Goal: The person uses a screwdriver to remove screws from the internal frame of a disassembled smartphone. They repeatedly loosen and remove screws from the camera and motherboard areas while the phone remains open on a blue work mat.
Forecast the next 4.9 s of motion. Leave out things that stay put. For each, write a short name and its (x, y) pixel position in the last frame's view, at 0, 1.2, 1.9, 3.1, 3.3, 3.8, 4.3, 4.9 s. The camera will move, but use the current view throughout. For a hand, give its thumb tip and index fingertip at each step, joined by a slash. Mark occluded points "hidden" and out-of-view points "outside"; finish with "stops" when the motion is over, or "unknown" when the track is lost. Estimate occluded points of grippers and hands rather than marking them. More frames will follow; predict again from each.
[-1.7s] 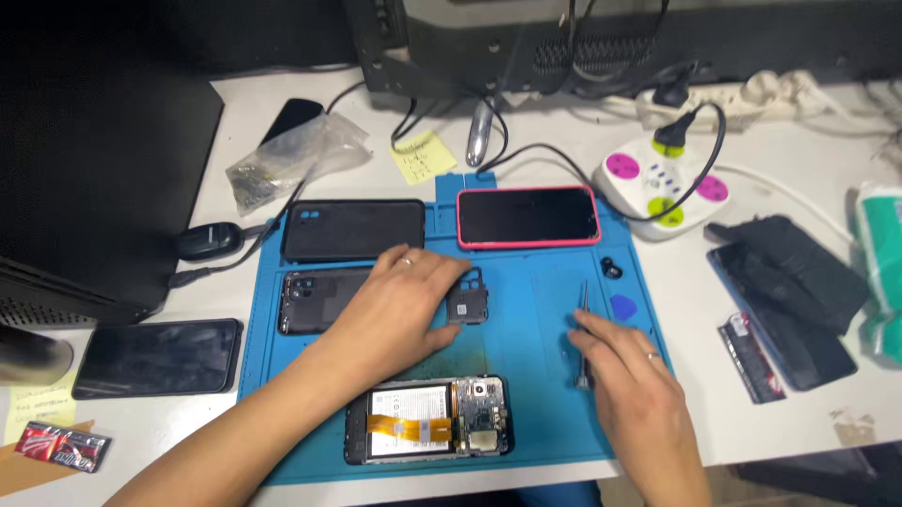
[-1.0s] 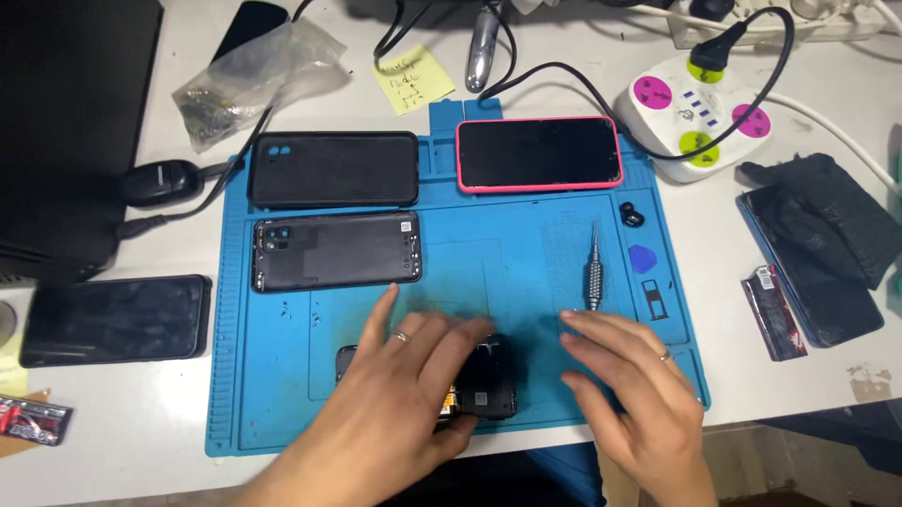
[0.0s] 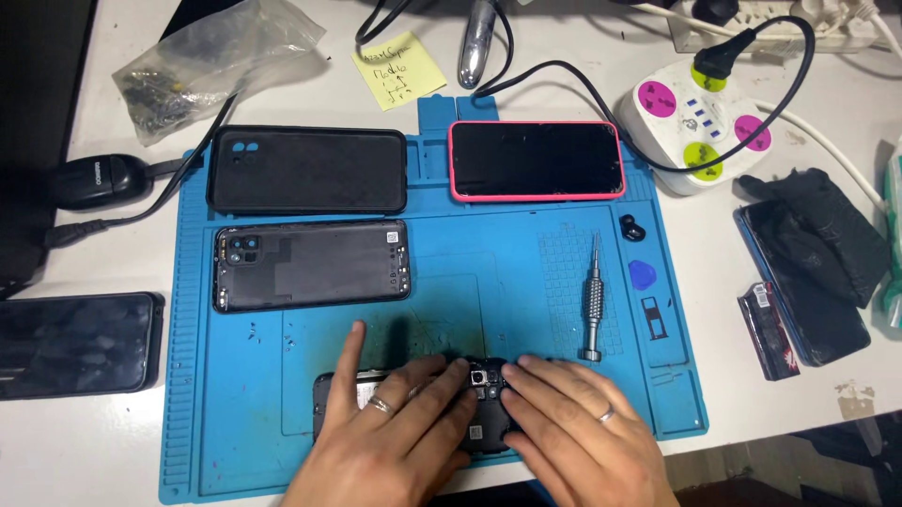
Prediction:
left hand: (470, 447)/(477, 396) (464, 442)/(467, 415) (440, 483)/(454, 443) (187, 373)/(202, 356) (211, 347)/(212, 346) (219, 330)/(222, 355) (237, 335)/(227, 363) (428, 379)/(424, 382)
right hand: (504, 438)/(501, 401) (490, 437)/(488, 400) (495, 458)/(481, 440) (606, 329)/(577, 296) (612, 314)/(586, 291) (610, 319)/(591, 296) (603, 323)/(586, 302) (606, 335)/(595, 309)

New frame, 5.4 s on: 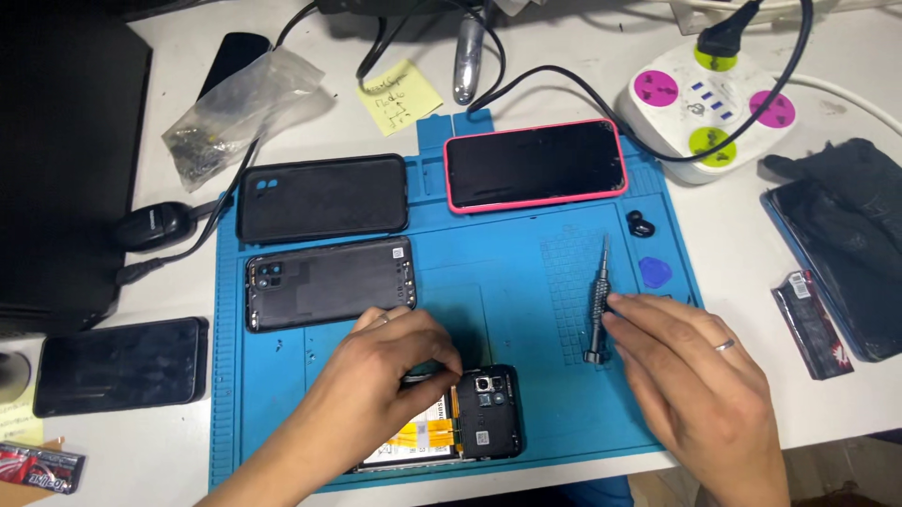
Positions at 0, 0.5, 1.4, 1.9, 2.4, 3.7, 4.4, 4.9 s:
left hand: (458, 374)/(458, 374) (454, 380)/(459, 374) (423, 406)/(445, 394) (439, 486)/(465, 463) (275, 404)/(278, 398) (334, 377)/(333, 396) (318, 409)/(318, 403) (346, 409)/(343, 419)
right hand: (618, 348)/(607, 319) (616, 349)/(605, 323) (615, 351)/(600, 325) (611, 351)/(584, 326) (633, 323)/(617, 310) (626, 353)/(610, 335) (645, 334)/(632, 320) (621, 342)/(610, 331)

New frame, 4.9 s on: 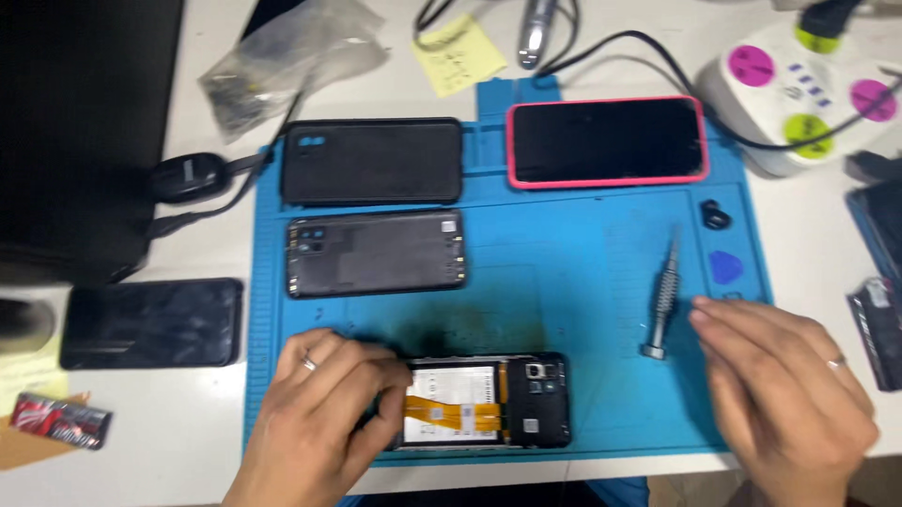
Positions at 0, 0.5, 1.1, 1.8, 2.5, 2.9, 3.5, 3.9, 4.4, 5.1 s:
left hand: (404, 379)/(399, 389) (562, 374)/(549, 374) (568, 374)/(551, 380) (548, 386)/(547, 377) (553, 388)/(552, 383) (561, 387)/(560, 380) (558, 389)/(559, 382) (552, 383)/(553, 382) (568, 394)/(560, 393) (555, 399)/(559, 385)
right hand: (710, 333)/(696, 320) (725, 346)/(713, 328) (725, 356)/(716, 335) (725, 356)/(717, 335) (725, 358)/(715, 337) (720, 357)/(714, 337) (725, 358)/(717, 338) (720, 360)/(715, 340) (726, 359)/(719, 339) (726, 356)/(719, 339)

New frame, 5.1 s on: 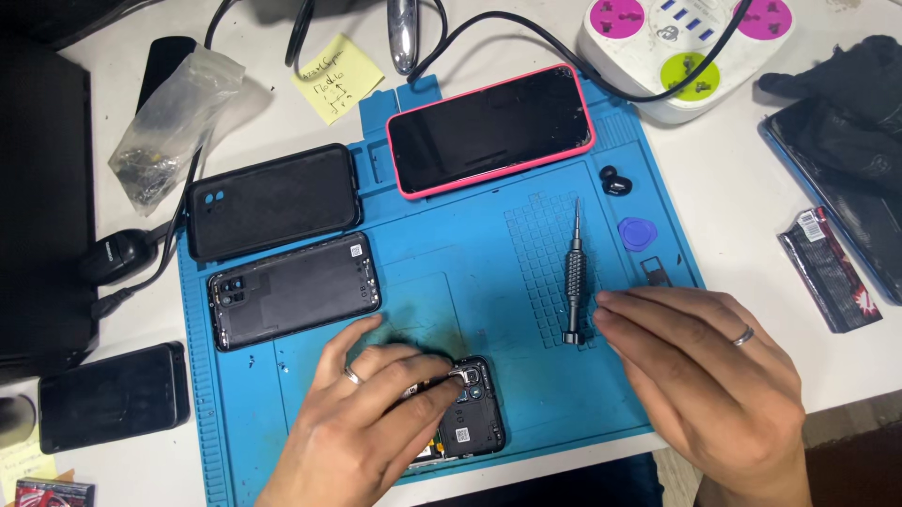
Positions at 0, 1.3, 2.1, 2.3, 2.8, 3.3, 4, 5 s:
silver precision screwdriver: (574, 273) (574, 273) (574, 273) (574, 273) (574, 273) (574, 273) (574, 273) (438, 419)
left hand: (449, 407)/(461, 391) (455, 407)/(468, 388) (456, 408)/(469, 391) (450, 401)/(464, 389) (464, 393)/(463, 394) (467, 382)/(462, 385) (417, 441)/(419, 442) (348, 381)/(348, 362)
right hand: (607, 333)/(597, 316) (609, 336)/(599, 316) (612, 335)/(602, 315) (612, 335)/(602, 315) (609, 335)/(599, 316) (611, 336)/(601, 316) (618, 334)/(576, 298) (425, 441)/(403, 404)

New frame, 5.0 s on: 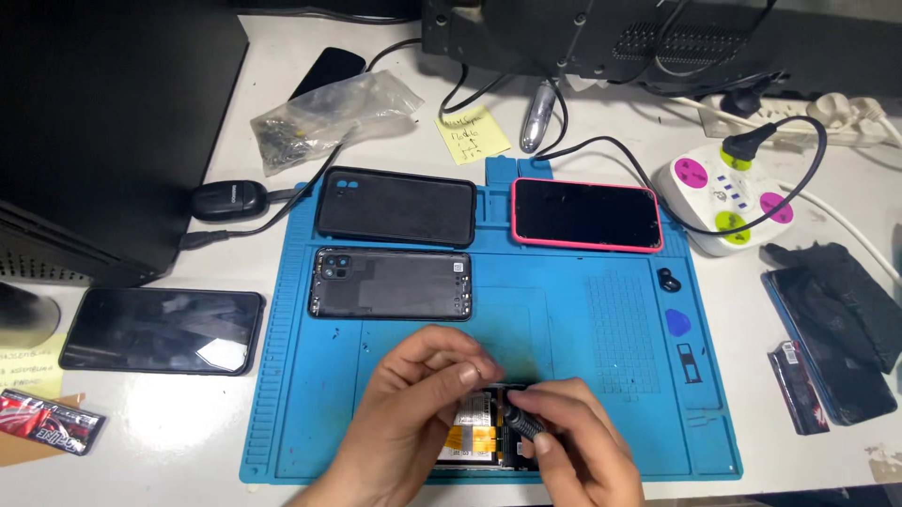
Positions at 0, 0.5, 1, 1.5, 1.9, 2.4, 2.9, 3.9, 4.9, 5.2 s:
silver precision screwdriver: (526, 422) (526, 418) (527, 418) (528, 423) (528, 428) (528, 422) (592, 476) (596, 454) (537, 430) (533, 430)
left hand: (474, 366)/(476, 350) (488, 374)/(489, 361) (491, 377)/(493, 364) (494, 384)/(496, 365) (498, 391)/(491, 370) (497, 376)/(492, 365) (501, 371)/(501, 364) (504, 379)/(504, 348) (501, 383)/(498, 350) (505, 389)/(502, 354)
right hand: (537, 431)/(509, 399) (540, 431)/(520, 401) (541, 430)/(519, 403) (539, 436)/(522, 407) (539, 439)/(520, 412) (537, 432)/(520, 406) (530, 448)/(536, 401) (599, 478)/(570, 418) (547, 445)/(536, 435) (542, 442)/(529, 434)

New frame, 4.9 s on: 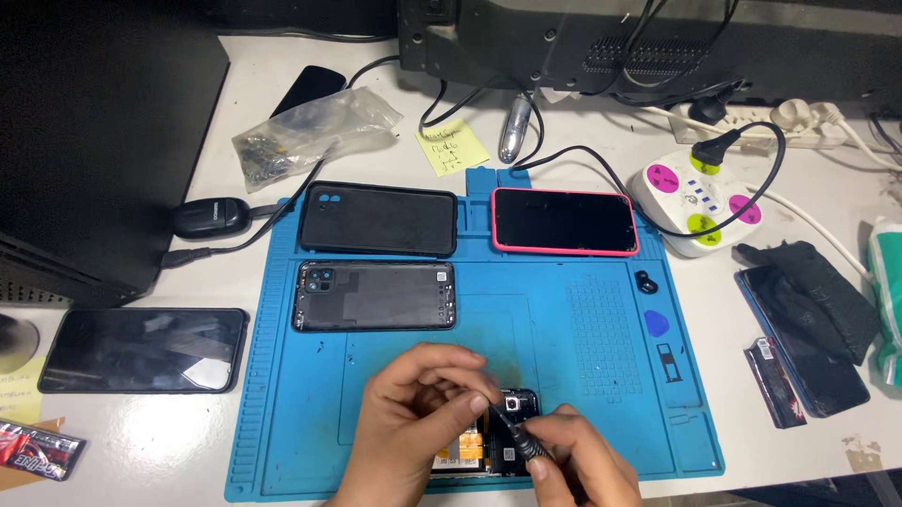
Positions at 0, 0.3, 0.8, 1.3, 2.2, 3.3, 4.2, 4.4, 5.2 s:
silver precision screwdriver: (523, 439) (519, 440) (539, 430) (612, 440) (595, 442) (587, 437) (581, 435) (580, 431) (582, 401)
left hand: (485, 394)/(481, 362) (488, 400)/(484, 366) (475, 402)/(475, 367) (473, 480)/(482, 460) (469, 498)/(486, 478) (474, 497)/(485, 480) (475, 506)/(488, 481) (475, 505)/(488, 479) (476, 496)/(490, 479)
right hand: (532, 454)/(522, 445) (528, 451)/(516, 444) (547, 447)/(539, 411) (625, 433)/(605, 424) (607, 432)/(593, 432) (595, 434)/(588, 428) (578, 441)/(575, 425) (562, 447)/(559, 419) (601, 400)/(596, 393)

